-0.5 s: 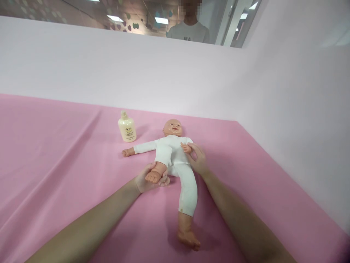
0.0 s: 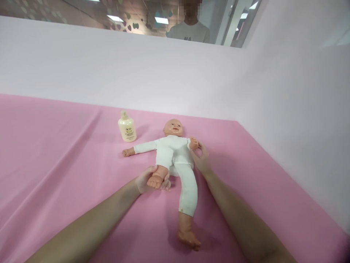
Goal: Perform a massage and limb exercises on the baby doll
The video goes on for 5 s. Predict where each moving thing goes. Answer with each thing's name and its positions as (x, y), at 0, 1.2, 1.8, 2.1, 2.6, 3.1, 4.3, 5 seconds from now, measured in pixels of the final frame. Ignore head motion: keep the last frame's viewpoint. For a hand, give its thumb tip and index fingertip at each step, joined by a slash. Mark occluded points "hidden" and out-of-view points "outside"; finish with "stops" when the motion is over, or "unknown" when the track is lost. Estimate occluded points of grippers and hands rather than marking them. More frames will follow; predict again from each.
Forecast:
left hand: (157, 164)/(163, 179) (157, 161)/(162, 176) (158, 159)/(161, 174) (156, 173)/(164, 187) (154, 189)/(165, 199) (156, 159)/(160, 174) (153, 209)/(166, 213) (157, 161)/(160, 176)
right hand: (190, 149)/(194, 140) (192, 148)/(197, 139) (187, 153)/(183, 145) (192, 147)/(196, 138) (205, 144)/(212, 138) (188, 151)/(189, 143) (207, 144)/(211, 140) (184, 153)/(183, 146)

